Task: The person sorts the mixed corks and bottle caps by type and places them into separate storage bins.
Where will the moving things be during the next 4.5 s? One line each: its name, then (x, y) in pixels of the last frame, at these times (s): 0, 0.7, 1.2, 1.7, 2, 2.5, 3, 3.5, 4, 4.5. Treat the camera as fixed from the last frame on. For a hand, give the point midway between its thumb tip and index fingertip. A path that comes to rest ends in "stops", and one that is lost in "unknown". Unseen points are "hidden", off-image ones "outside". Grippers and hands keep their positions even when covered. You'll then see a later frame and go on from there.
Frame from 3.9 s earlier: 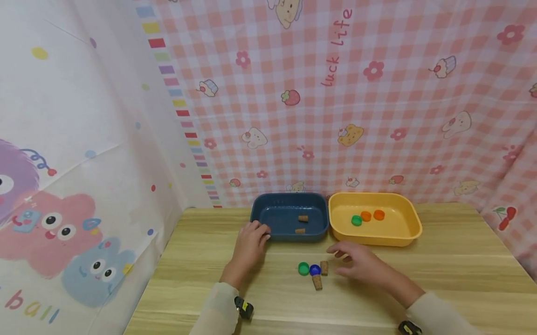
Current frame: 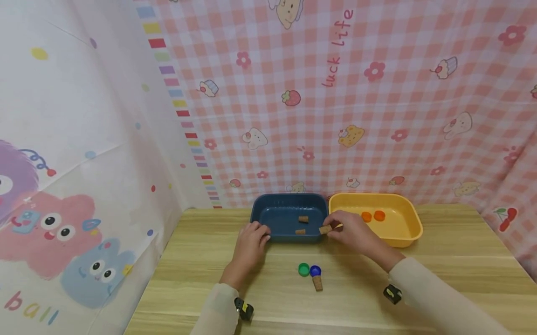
brown cork: (326, 229) (316, 219) (313, 217) (309, 215) (307, 216) (307, 216) (305, 221) stops
right hand: (322, 229) (313, 218) (309, 215) (306, 214) (305, 214) (305, 214) (305, 215) (307, 213) (312, 219) (315, 234)

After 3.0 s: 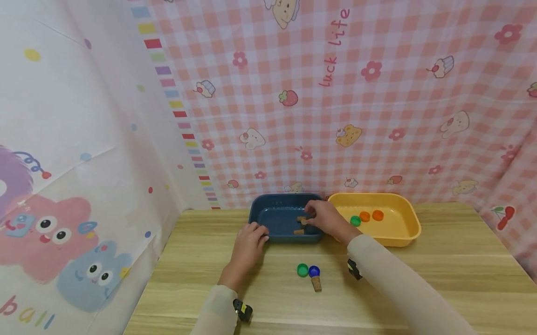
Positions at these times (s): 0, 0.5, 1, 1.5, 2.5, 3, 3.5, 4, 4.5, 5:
right hand: (303, 215) (306, 213) (310, 220) (314, 234) (314, 268) (311, 278) (313, 278) (312, 280) (311, 279) (312, 274)

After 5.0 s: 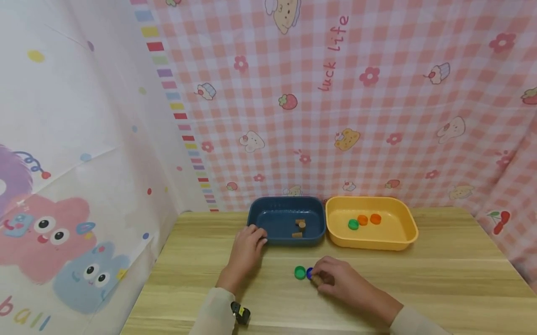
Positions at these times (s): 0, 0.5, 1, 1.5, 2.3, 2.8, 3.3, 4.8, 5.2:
brown cork: (317, 281) (318, 268) (318, 251) (316, 233) (312, 219) (311, 219) (311, 221) hidden (316, 227)
right hand: (310, 277) (313, 265) (313, 249) (311, 232) (306, 218) (306, 218) (305, 219) (306, 218) (308, 227)

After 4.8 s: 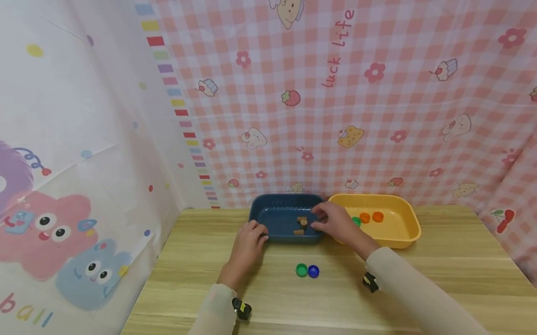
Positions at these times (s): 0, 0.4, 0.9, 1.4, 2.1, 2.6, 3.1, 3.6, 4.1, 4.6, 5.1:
blue bottle cap: (313, 271) (313, 271) (313, 271) (313, 271) (313, 271) (314, 272) (316, 272) (322, 268) (330, 258) (341, 243) (353, 226)
right hand: (308, 216) (310, 225) (310, 243) (310, 261) (307, 269) (308, 269) (309, 267) (314, 264) (323, 256) (334, 242) (346, 225)

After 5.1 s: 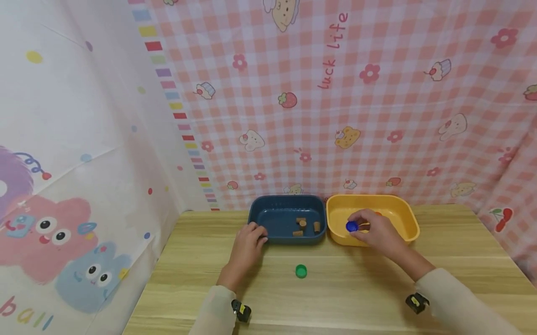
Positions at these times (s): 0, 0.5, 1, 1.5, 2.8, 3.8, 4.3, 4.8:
blue bottle cap: (352, 226) (361, 215) (365, 212) (367, 214) (372, 220) (370, 229) stops
right hand: (345, 225) (354, 215) (357, 212) (359, 213) (364, 220) (364, 216) (361, 227) (349, 242)

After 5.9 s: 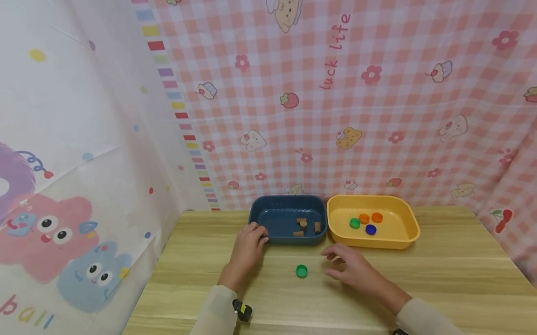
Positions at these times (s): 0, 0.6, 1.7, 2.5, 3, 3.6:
green bottle cap: (301, 271) (301, 271) (302, 272) (305, 272) (316, 270) (329, 263)
right hand: (319, 259) (305, 262) (297, 268) (300, 268) (310, 265) (323, 260)

